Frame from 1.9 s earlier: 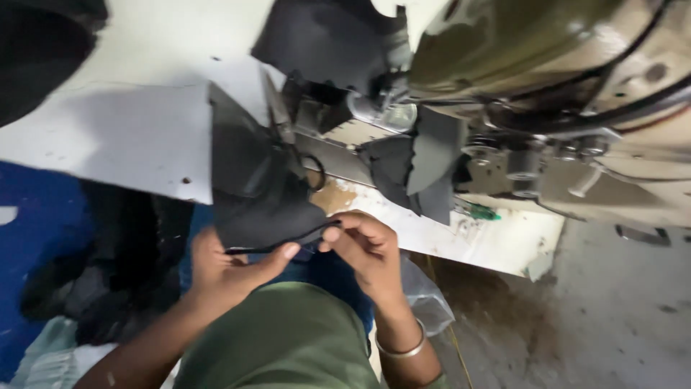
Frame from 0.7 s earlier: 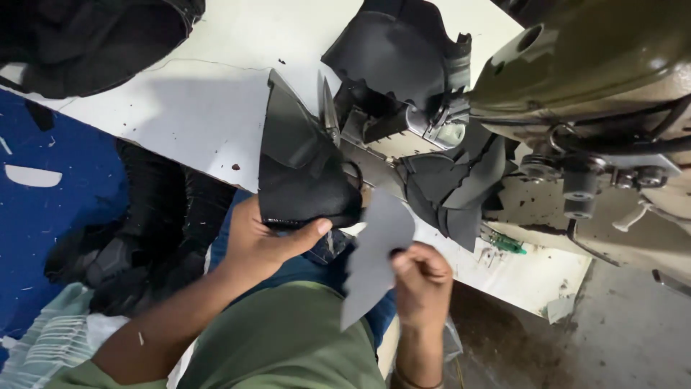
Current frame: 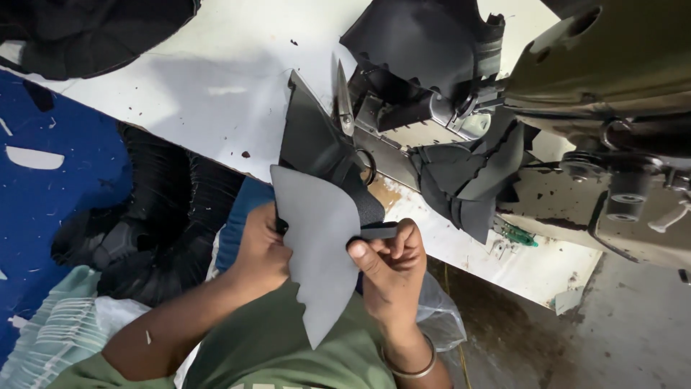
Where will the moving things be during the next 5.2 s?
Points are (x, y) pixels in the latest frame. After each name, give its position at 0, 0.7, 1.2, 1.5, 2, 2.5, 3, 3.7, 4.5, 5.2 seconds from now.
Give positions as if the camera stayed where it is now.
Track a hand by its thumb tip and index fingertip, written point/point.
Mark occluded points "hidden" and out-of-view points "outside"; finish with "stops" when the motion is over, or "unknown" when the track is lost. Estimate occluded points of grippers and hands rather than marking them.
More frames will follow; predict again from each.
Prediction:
black shoe upper: (322, 149) (310, 143) (313, 147) (315, 151) (316, 162) (316, 164) (306, 197) (446, 172) (424, 151) (415, 133)
grey notched heel piece: (318, 243) (346, 228) (351, 210) (341, 209) (324, 211) (324, 208) (301, 227) (398, 180) (392, 144) (407, 115)
left hand: (318, 243)/(321, 226) (307, 215)/(317, 232) (350, 233)/(351, 220) (339, 239)/(341, 220) (317, 224)/(288, 168) (328, 238)/(331, 207) (306, 270)/(304, 203) (416, 199)/(463, 143) (411, 159)/(449, 123) (437, 130)/(451, 114)
right hand: (357, 247)/(394, 253) (368, 231)/(402, 239) (372, 231)/(409, 239) (364, 241)/(362, 199) (332, 245)/(358, 191) (345, 249)/(370, 197) (367, 207)/(397, 196) (500, 202)/(487, 176) (484, 183)/(476, 149) (482, 161)/(489, 141)

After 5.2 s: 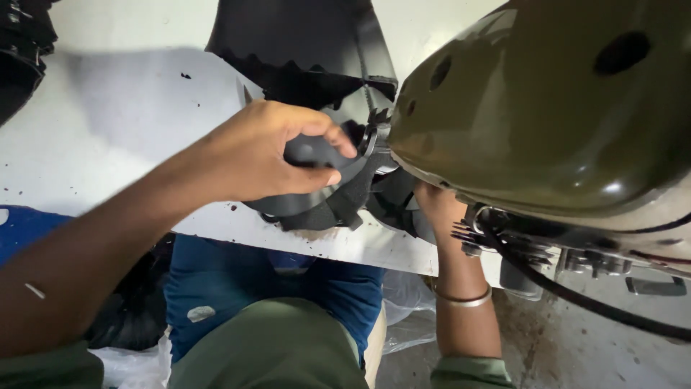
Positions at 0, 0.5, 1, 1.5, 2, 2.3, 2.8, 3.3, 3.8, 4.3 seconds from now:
black shoe upper: (302, 38) (302, 38) (302, 38) (302, 38) (302, 38) (302, 38) (302, 38) (302, 38) (156, 57) (71, 100)
black shoe upper: (329, 168) (354, 158) (363, 141) (353, 141) (356, 131) (352, 114) (342, 74) (325, 76) stops
grey notched heel piece: (313, 153) (333, 147) (343, 133) (336, 139) (342, 124) (340, 112) (337, 82) (310, 90) stops
black-handled scissors: (261, 145) (261, 145) (261, 145) (261, 145) (261, 145) (261, 145) (261, 145) (261, 145) (274, 186) (256, 177)
left hand: (332, 182)/(348, 157) (362, 174)/(349, 139) (381, 164)/(359, 109) (344, 166)/(371, 109) (354, 144)/(358, 72) (354, 129)/(340, 66) (361, 112)/(320, 38) (189, 98)/(129, 56) (180, 119)/(132, 73) (131, 171)/(90, 159)
right hand: (425, 167)/(427, 146) (389, 108)/(380, 79) (369, 111)/(368, 71) (349, 226)/(391, 209) (386, 191)/(400, 205) (400, 168)/(430, 140) (427, 155)/(456, 133) (301, 231)/(317, 224) (266, 242)/(289, 225) (258, 236)/(258, 240)

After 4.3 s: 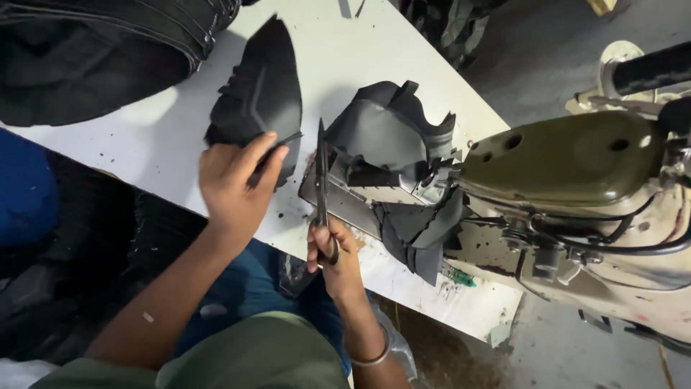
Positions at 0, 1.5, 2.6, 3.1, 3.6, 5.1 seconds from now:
black shoe upper: hidden (246, 187) (322, 232) (317, 238) (319, 223) (320, 218)
left hand: (284, 155)/(274, 139) (296, 246)/(299, 224) (345, 291)/(353, 261) (339, 300)/(348, 274) (337, 289)/(332, 262) (329, 289)/(326, 274)
right hand: (318, 233)/(311, 239) (320, 263)/(327, 244) (353, 291)/(362, 279) (364, 287)/(363, 280) (394, 265)/(391, 260) (363, 307)/(370, 291)

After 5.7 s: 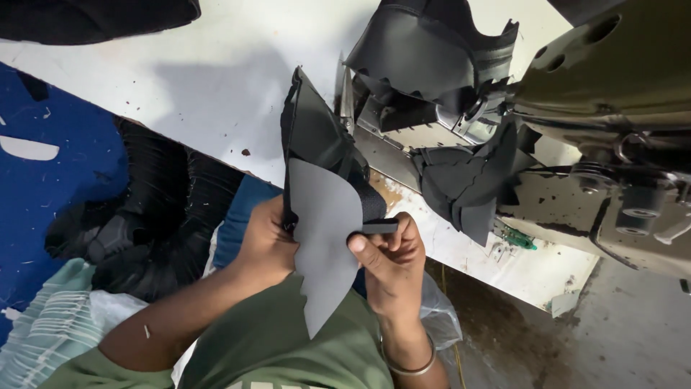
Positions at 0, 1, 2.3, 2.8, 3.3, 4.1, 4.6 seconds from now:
black shoe upper: (322, 146) (311, 149) (315, 184) (382, 246) (435, 168) (422, 148) (427, 142)
grey notched heel piece: (324, 238) (344, 200) (305, 209) (344, 256) (417, 158) (414, 133) (429, 120)
left hand: (332, 248)/(326, 218) (346, 226)/(349, 210) (316, 239)/(313, 188) (349, 290)/(386, 213) (419, 184)/(463, 136) (421, 162)/(468, 123) (427, 139)/(465, 117)
right hand: (356, 241)/(393, 248) (364, 226)/(398, 210) (361, 212)/(362, 201) (433, 256)/(423, 243) (499, 195)/(484, 167) (482, 184)/(481, 149) (490, 177)/(486, 137)

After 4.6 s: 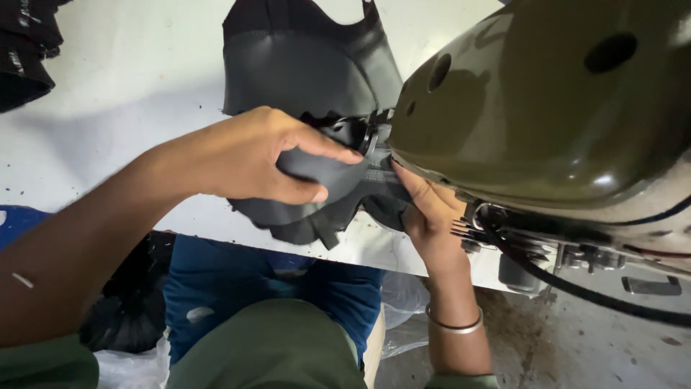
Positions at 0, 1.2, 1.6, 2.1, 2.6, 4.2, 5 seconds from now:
black shoe upper: (306, 63) (306, 63) (306, 63) (306, 63) (306, 63) (306, 63) (180, 113)
black shoe upper: (329, 189) (354, 147) (335, 138) (344, 140) (345, 120) (318, 76) (318, 76)
grey notched heel piece: (313, 175) (334, 140) (318, 143) (326, 134) (334, 115) (303, 91) (303, 91)
black-handled scissors: (243, 180) (243, 180) (243, 180) (243, 180) (243, 180) (260, 187) (242, 162)
left hand: (314, 200)/(358, 160) (361, 167)/(346, 121) (339, 151)/(349, 96) (342, 161)/(362, 96) (349, 138)/(343, 61) outside (150, 168)/(125, 147)
right hand: (421, 199)/(399, 164) (376, 106)/(365, 74) (398, 148)/(400, 121) (355, 208)/(370, 217) (386, 170)/(408, 150) (278, 220)/(290, 201) (259, 223)/(266, 219)

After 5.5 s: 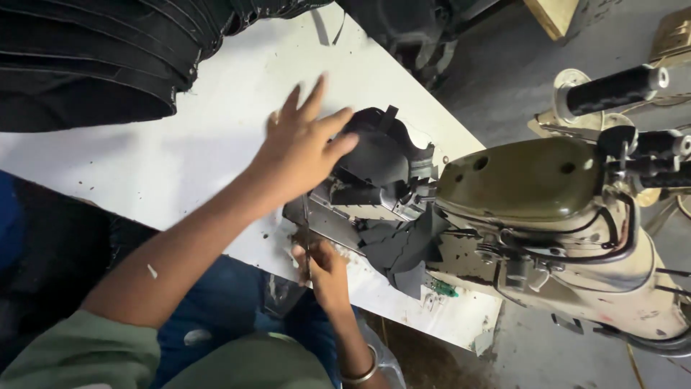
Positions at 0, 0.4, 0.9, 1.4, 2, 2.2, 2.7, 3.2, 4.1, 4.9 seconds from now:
black shoe upper: hidden hidden (143, 168) (284, 240) (303, 257) (302, 257) (298, 261) (298, 246) (306, 239) (318, 240)
grey notched heel piece: hidden hidden hidden hidden hidden hidden hidden hidden (407, 280) (309, 310)
black-handled scissors: (307, 225) (301, 203) (304, 203) (316, 202) stops
left hand: (350, 137)/(358, 107) (176, 107)/(132, 77) (238, 197)/(233, 179) (310, 305)/(311, 288) (330, 319)/(334, 286) (329, 314)/(336, 288) (322, 319)/(326, 294) (316, 311)/(304, 291) (320, 291)/(318, 270) (319, 320)/(314, 295)
right hand: (297, 250)/(303, 255) (295, 244)/(311, 234) (301, 272)/(308, 261) (351, 288)/(351, 283) (335, 309)/(345, 299) (341, 308)/(353, 300) (344, 301)/(343, 293) (351, 299)/(352, 288) (422, 300)/(422, 288) (339, 323)/(350, 315)

